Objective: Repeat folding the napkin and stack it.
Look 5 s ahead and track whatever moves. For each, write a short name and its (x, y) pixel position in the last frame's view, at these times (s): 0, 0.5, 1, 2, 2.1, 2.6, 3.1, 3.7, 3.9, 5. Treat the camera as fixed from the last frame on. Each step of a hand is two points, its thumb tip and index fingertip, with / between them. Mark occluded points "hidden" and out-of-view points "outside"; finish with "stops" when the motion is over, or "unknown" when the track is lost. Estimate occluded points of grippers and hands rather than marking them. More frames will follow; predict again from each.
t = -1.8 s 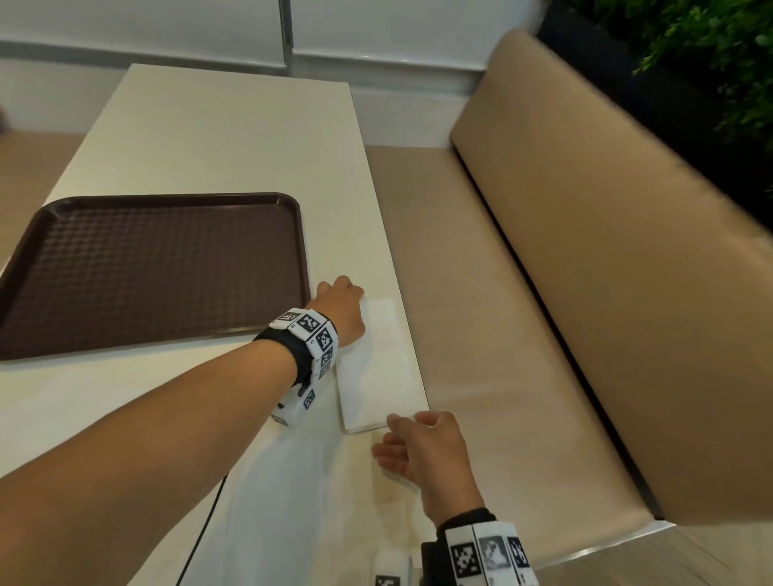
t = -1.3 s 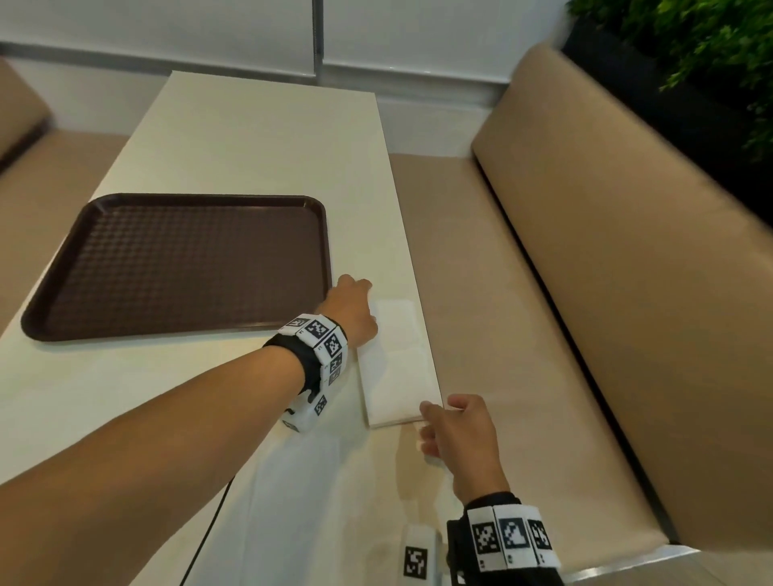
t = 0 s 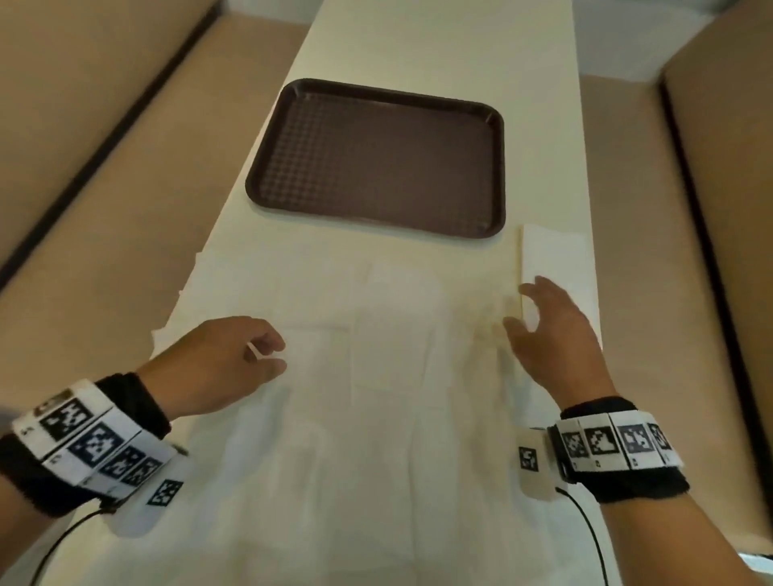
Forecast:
white paper napkin: (394, 338) (394, 338) (299, 335) (508, 291) (540, 290) (581, 290) (577, 290) (576, 291) (568, 263) (568, 263)
left hand: (286, 360)/(286, 348) (298, 399)/(303, 373) (283, 388)/(283, 357) (493, 253)/(500, 241) (528, 249)/(532, 240) (547, 239)/(547, 243) (546, 228)/(548, 223) (537, 231)/(538, 223) (541, 210)/(535, 191) (275, 424)/(273, 363)
right hand: (506, 317)/(520, 282) (389, 321)/(402, 314) (324, 315)/(338, 328) (487, 332)/(481, 311) (518, 340)/(511, 327) (586, 346)/(580, 346) (575, 340)/(570, 351) (571, 338)/(572, 351) (606, 335)/(615, 361) (417, 328)/(417, 332)

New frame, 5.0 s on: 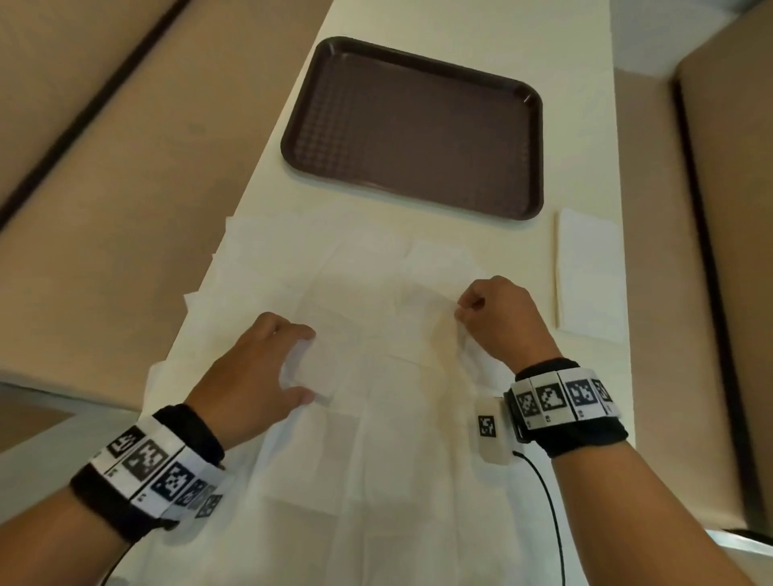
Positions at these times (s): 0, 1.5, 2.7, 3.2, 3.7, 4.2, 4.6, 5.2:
white paper napkin: (405, 320) (526, 334) (570, 297) (566, 291) (661, 347) (644, 384) (670, 288) (616, 277)
left hand: (320, 394)/(316, 333) (477, 279)/(502, 239) (502, 272)/(514, 217) (518, 236)/(516, 219) (642, 350)/(674, 343) (666, 356)/(712, 352) (637, 284)/(679, 241) (595, 230)/(613, 216)
right hand: (459, 306)/(459, 310) (628, 282)/(618, 237) (703, 275)/(699, 239) (665, 284)/(687, 279) (689, 298)/(701, 296) (724, 306)/(734, 302) (662, 334)/(647, 325) (626, 318)/(615, 326)

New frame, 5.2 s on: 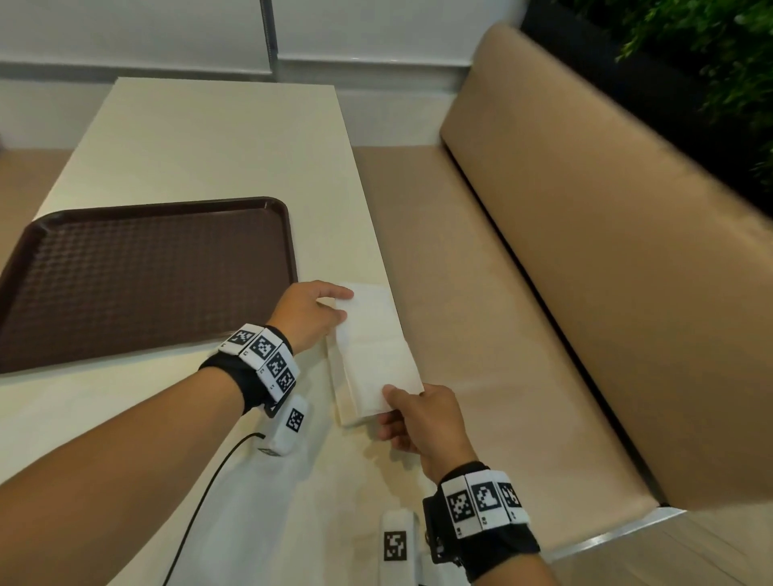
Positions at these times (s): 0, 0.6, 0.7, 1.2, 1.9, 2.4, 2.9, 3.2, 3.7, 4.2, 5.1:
white paper napkin: (374, 350) (368, 355) (368, 356) (348, 344) stops
white paper napkin: hidden hidden hidden hidden (173, 497) (165, 523) (52, 568) outside outside (15, 546) outside
left hand: (341, 313)/(351, 296) (330, 322)/(343, 304) (331, 324)/(343, 306) (328, 301)/(324, 281) outside outside outside outside/(28, 511) outside/(70, 463) outside/(8, 448) (18, 556)/outside
right hand: (390, 391)/(387, 401) (379, 399)/(381, 412) (380, 398)/(381, 413) (382, 374)/(380, 366) (183, 548)/(225, 492) (197, 520)/(247, 474) (139, 506)/(147, 510) (81, 525)/(51, 548) outside/(167, 555) outside/(154, 474) (276, 500)/(187, 572)

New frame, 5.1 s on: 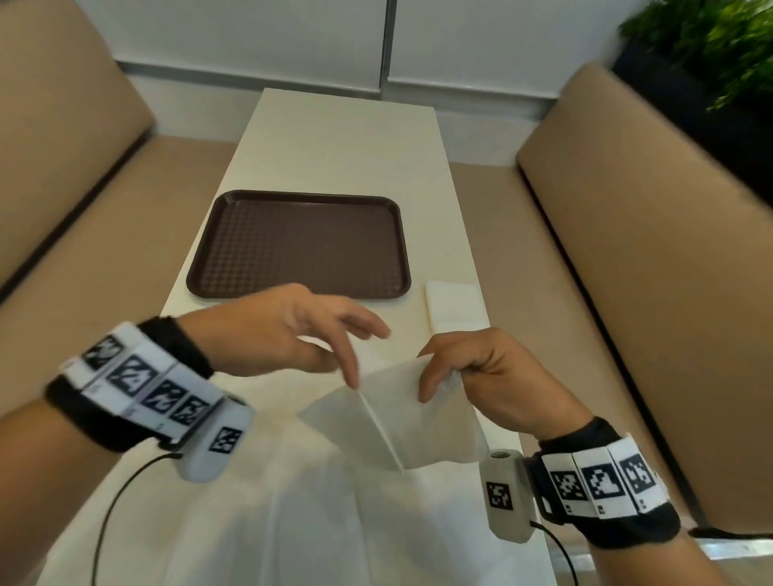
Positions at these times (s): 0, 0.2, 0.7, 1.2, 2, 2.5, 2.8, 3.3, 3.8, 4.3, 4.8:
white paper napkin: (396, 417) (411, 427) (459, 361) (470, 335) (465, 324) stops
white paper napkin: hidden hidden hidden hidden hidden hidden (324, 440) (316, 433) (318, 399) (370, 367) (394, 366)
left hand: (339, 370)/(356, 383) (407, 397)/(425, 411) (452, 334)/(463, 302) (441, 301)/(452, 293) (441, 291)/(442, 282) (250, 463)/(252, 420) (216, 553)/(218, 461) (218, 539)/(218, 462) (215, 479)/(210, 410) (330, 392)/(323, 322) (356, 330)/(375, 327)
right hand: (453, 382)/(426, 395) (467, 381)/(431, 392) (458, 386)/(451, 373) (492, 367)/(489, 368) (489, 352)/(512, 351) (380, 475)/(384, 453) (337, 489)/(352, 434) (332, 416)/(355, 444) (343, 394)/(348, 393) (426, 389)/(388, 360) (422, 411)/(402, 394)

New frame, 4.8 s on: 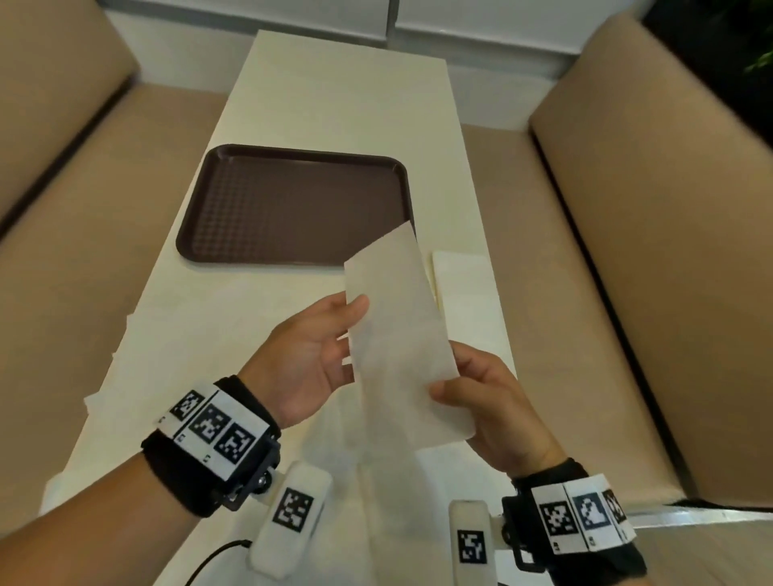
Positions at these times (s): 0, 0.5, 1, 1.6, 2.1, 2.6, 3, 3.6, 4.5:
white paper napkin: (405, 341) (457, 326) (474, 309) (472, 307) (474, 305) (471, 299) stops
white paper napkin: hidden hidden hidden hidden hidden hidden hidden (229, 389) (209, 389)
left hand: (364, 300)/(384, 297) (443, 300)/(450, 290) (448, 266)/(442, 271) (446, 259)/(448, 253) (446, 257)/(448, 252) (445, 259)/(449, 245) (320, 255)/(311, 249) (183, 474)/(174, 409) (185, 453)/(180, 414)
right hand: (435, 390)/(412, 370) (457, 358)/(463, 333) (499, 342)/(492, 339) (500, 335)/(504, 333) (500, 337)/(505, 333) (502, 343)/(515, 336) (481, 343)/(493, 335) (263, 402)/(284, 386) (249, 387)/(261, 388)

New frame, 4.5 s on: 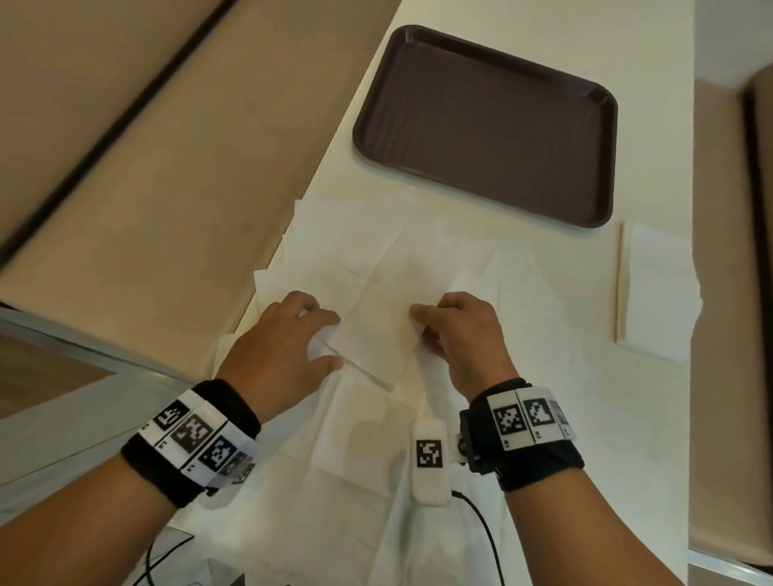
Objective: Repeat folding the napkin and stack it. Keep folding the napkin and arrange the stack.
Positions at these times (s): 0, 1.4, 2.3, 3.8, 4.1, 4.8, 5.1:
white paper napkin: (374, 302) (462, 322) (581, 380) (681, 297) stops
left hand: (343, 357)/(340, 317) (416, 282)/(404, 277) (581, 355)/(611, 366) (656, 230)/(670, 234) (648, 226)/(661, 229) (647, 226)/(656, 230) (649, 232)/(653, 203)
right hand: (415, 314)/(432, 319) (517, 331)/(512, 324) (644, 333)/(635, 343) (703, 346)/(709, 346) (698, 343)/(702, 345) (692, 342)/(697, 344) (701, 357)/(712, 362)

